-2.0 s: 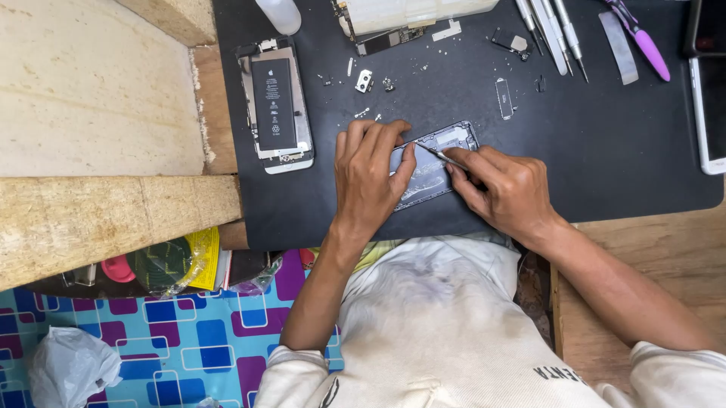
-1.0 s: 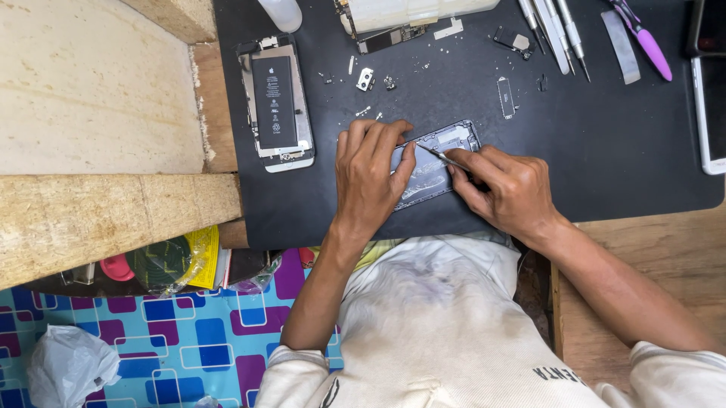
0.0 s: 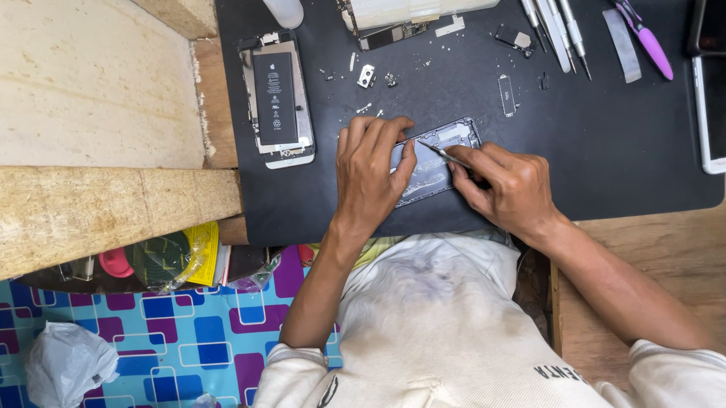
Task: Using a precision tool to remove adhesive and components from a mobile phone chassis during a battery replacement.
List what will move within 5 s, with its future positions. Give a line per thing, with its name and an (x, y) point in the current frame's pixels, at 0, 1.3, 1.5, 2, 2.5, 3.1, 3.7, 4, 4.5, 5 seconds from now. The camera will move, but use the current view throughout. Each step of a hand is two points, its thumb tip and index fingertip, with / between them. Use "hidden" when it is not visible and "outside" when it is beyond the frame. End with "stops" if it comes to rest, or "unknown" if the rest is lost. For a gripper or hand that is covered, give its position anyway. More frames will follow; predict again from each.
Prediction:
gray phone chassis: (423, 165) (424, 165) (424, 165) (424, 165) (422, 173) (414, 171) (398, 191) (398, 189) (398, 189) (410, 174)
silver precision screwdriver: (451, 159) (455, 159) (453, 157) (453, 157) (473, 159) (455, 179) (384, 132) (384, 130) (405, 129) (473, 120)
left hand: (409, 145)/(414, 125) (412, 145)/(416, 122) (413, 144)/(416, 123) (411, 144)/(416, 123) (403, 152)/(402, 143) (387, 157)/(377, 162) (382, 158)/(333, 147) (382, 158)/(334, 143) (381, 155)/(337, 140) (385, 156)/(350, 140)
right hand: (451, 162)/(448, 157) (454, 160)/(450, 154) (454, 160)/(449, 154) (454, 160)/(450, 155) (464, 158)/(460, 150) (451, 180)/(446, 173) (381, 137)/(374, 130) (377, 133)/(370, 126) (389, 132)/(384, 126) (466, 114)/(463, 110)

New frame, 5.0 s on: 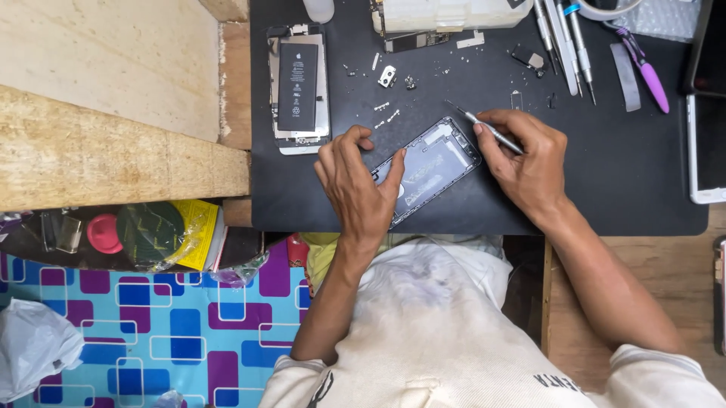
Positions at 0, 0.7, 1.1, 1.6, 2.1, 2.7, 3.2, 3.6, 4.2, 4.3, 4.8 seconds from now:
gray phone chassis: (423, 172) (426, 170) (426, 170) (428, 171) (440, 156) stops
silver precision screwdriver: (487, 128) (487, 128) (488, 129) (515, 158) (484, 158) (463, 155) (462, 154) (462, 162) (460, 167) (460, 167) (462, 155)
left hand: (400, 154)/(370, 133) (401, 156)/(373, 134) (402, 153)/(383, 135) (403, 150)/(402, 149) (416, 139)/(414, 140) stops
right hand: (480, 122)/(478, 118) (479, 122)/(477, 119) (481, 122)/(481, 120) (504, 150)/(503, 147) (478, 155)/(478, 147) (457, 153)/(460, 147) (455, 152)/(458, 147) (456, 160)/(459, 153) (455, 165)/(456, 160) (455, 164)/(456, 161) (459, 154)/(460, 150)

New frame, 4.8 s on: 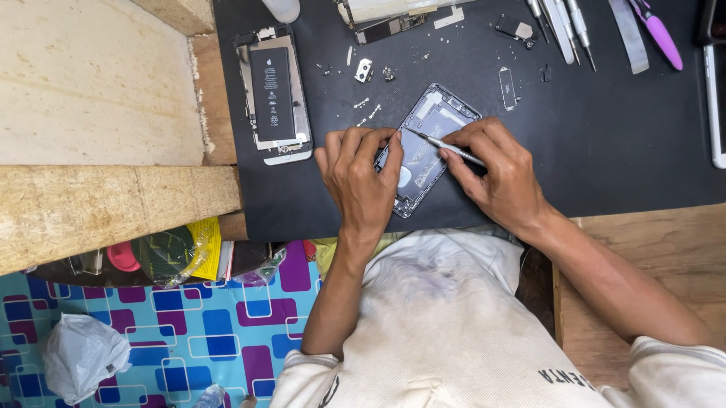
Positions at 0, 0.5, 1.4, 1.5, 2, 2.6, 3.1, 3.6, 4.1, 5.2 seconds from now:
silver precision screwdriver: (447, 147) (445, 146) (441, 147) (442, 148) (442, 149) (439, 148) (441, 148) (440, 147) (441, 147) (434, 126)
left hand: (396, 136)/(395, 137) (395, 136)/(396, 136) (396, 136)/(397, 135) (396, 136)/(397, 135) (396, 136)/(396, 135) (393, 138)/(395, 136) (380, 167)/(378, 152) (379, 174)/(377, 158) (389, 182)/(378, 160) (382, 181)/(373, 156)
right hand: (444, 146)/(445, 142) (441, 147)/(442, 142) (437, 147)/(434, 141) (435, 148)/(433, 142) (435, 146)/(435, 144) (436, 144)/(443, 144) (431, 147)/(440, 144) (430, 147)/(442, 146) (431, 146)/(443, 146) (425, 130)/(430, 118)

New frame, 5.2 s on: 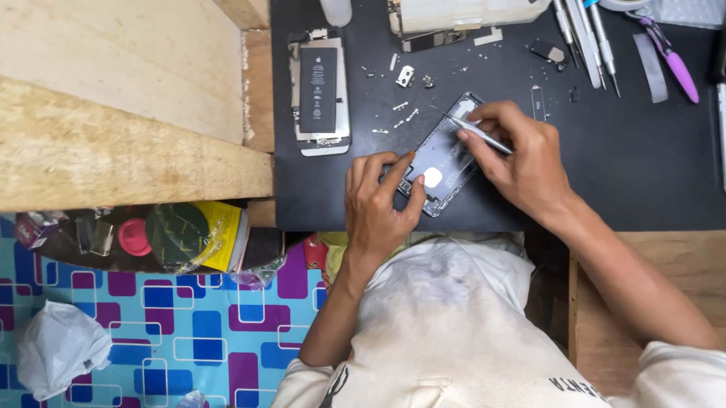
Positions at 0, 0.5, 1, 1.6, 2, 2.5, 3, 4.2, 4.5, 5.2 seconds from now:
silver precision screwdriver: (474, 129) (417, 129) (490, 123) (518, 113) (519, 114) (524, 112) stops
right hand: (464, 132)/(471, 122) (409, 131)/(406, 129) (474, 119)/(474, 111) (514, 106)/(515, 107) (513, 106)/(515, 107) (520, 102)/(518, 102) (515, 107)/(519, 105) (517, 111)/(521, 104) (519, 108)/(526, 104) (519, 105)/(524, 106)

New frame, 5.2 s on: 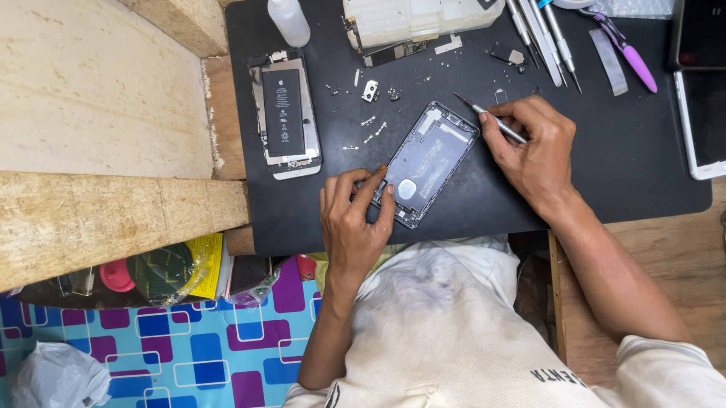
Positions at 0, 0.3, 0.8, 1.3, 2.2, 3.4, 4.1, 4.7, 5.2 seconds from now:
silver precision screwdriver: (491, 119) (484, 136) (441, 177) (439, 174) stops
right hand: (484, 110)/(489, 111) (474, 133)/(477, 129) (435, 174)/(437, 171) (434, 173)/(437, 170) (431, 173)/(435, 168) (426, 168)/(435, 167) stops

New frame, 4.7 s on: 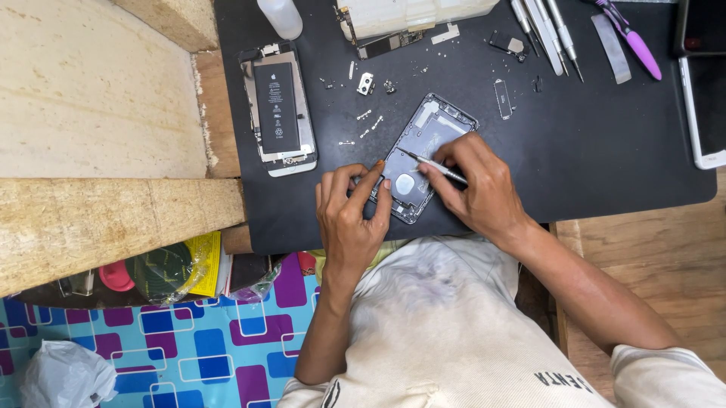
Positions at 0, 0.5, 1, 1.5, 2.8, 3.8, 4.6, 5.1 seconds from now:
silver precision screwdriver: (434, 165) (435, 165) (434, 165) (436, 166) (471, 156) (470, 157) (470, 158) (467, 166)
left hand: (385, 181)/(385, 164) (386, 181)/(384, 164) (386, 182)/(384, 164) (391, 182)/(383, 162) (350, 123)/(353, 121) (355, 121)/(355, 122) (355, 117)/(353, 117) (367, 154)/(371, 153)
right hand: (422, 165)/(434, 161) (422, 166)/(436, 163) (423, 165)/(437, 162) (425, 162)/(433, 161) (460, 146)/(470, 148) (459, 148)/(469, 150) (458, 148)/(468, 149) (449, 172)/(449, 160)

